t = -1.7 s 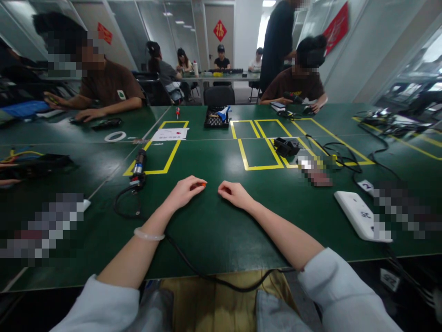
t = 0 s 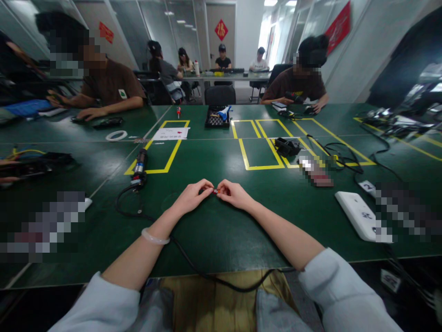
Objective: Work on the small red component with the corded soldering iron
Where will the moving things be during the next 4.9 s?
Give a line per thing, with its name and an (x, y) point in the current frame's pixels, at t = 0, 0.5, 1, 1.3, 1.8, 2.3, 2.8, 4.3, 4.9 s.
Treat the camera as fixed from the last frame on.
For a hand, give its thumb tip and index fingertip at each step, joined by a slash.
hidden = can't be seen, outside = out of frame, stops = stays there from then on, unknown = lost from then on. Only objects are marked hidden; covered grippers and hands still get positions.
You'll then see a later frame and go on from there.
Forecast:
corded black and blue soldering iron: (140, 168) (140, 167) (146, 167) (181, 168) (221, 178) (222, 180) (224, 179) (139, 167) (139, 168)
left hand: (213, 190)/(214, 189) (152, 175)/(138, 171) (158, 180)/(146, 173) (183, 184)/(177, 170) (214, 199)/(216, 179) (217, 201)/(218, 181) (218, 197)/(219, 181) (148, 179)/(137, 179) (211, 190)/(215, 181)

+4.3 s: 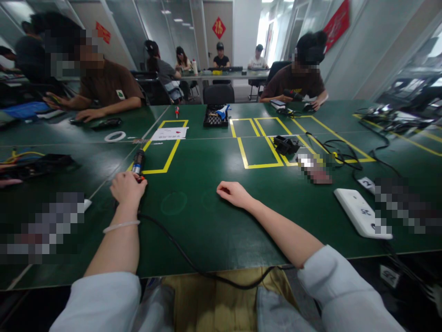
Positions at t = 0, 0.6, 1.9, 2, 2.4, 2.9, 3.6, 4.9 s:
corded black and blue soldering iron: (137, 167) (137, 168) (137, 168) (137, 168) (137, 168) (137, 168) (195, 169) (221, 175)
small red component: hidden (206, 186) (215, 191) (214, 191) (215, 190) (215, 191) (215, 189) hidden
left hand: (147, 179)/(136, 179) (210, 189)/(213, 181) (215, 195)/(216, 190) (214, 194)/(215, 191) (200, 182)/(201, 177) (149, 182)/(135, 177) (196, 188)/(192, 172) (216, 194)/(217, 178)

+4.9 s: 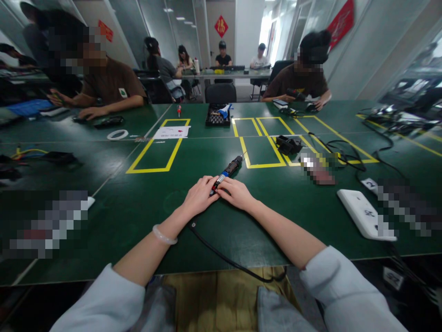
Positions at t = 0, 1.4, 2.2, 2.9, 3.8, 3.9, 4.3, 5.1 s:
corded black and blue soldering iron: (225, 174) (137, 164) (140, 163) (140, 163) (140, 163) (140, 163) (142, 166) (218, 174)
left hand: (219, 194)/(220, 178) (144, 174)/(139, 174) (218, 194)/(220, 183) (218, 194)/(219, 188) (161, 173)/(149, 164) (151, 176)/(134, 169) (153, 180)/(139, 173) (211, 195)/(214, 177)

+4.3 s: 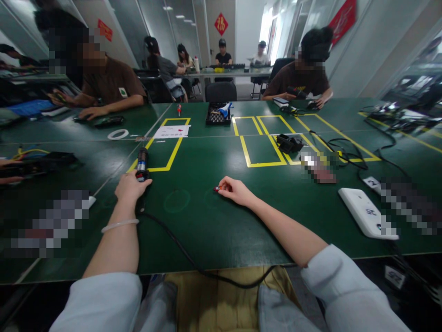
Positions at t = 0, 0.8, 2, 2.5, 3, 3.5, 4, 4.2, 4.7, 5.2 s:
corded black and blue soldering iron: (142, 165) (218, 173) (226, 172) (176, 161) (142, 163) stops
left hand: (153, 179)/(139, 172) (211, 194)/(214, 176) (217, 192)/(218, 176) (176, 175)/(169, 166) (148, 175)/(133, 173) (144, 174)/(137, 176) (215, 189)/(218, 186) (219, 194)/(221, 186) stops

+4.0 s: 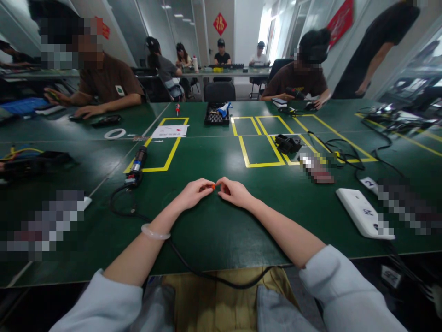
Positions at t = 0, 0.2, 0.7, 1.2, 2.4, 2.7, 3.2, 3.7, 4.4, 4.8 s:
corded black and blue soldering iron: (138, 165) (138, 165) (138, 165) (138, 165) (138, 164) (151, 164) (204, 169) (224, 176) (225, 174) (210, 170)
left hand: (213, 190)/(216, 186) (218, 194)/(219, 186) (217, 195)/(216, 190) (218, 195)/(218, 189) (149, 179)/(135, 175) (160, 179)/(148, 173) (201, 188)/(198, 173) (214, 198)/(216, 180) (219, 193)/(218, 178) (204, 186)/(202, 171)

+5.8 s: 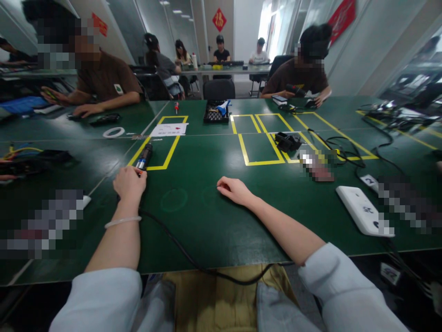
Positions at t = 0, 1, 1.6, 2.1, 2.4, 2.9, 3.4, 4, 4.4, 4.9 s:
corded black and blue soldering iron: (143, 160) (143, 162) (143, 162) (143, 162) (143, 162) (146, 163) (182, 164) (219, 173) stops
left hand: (146, 171)/(139, 174) (215, 193)/(218, 180) (216, 193)/(217, 186) (209, 186)/(208, 181) (158, 170)/(143, 160) (156, 177)/(143, 168) (185, 182)/(180, 167) (210, 197)/(215, 178) (215, 197)/(217, 177) (218, 191)/(217, 174)

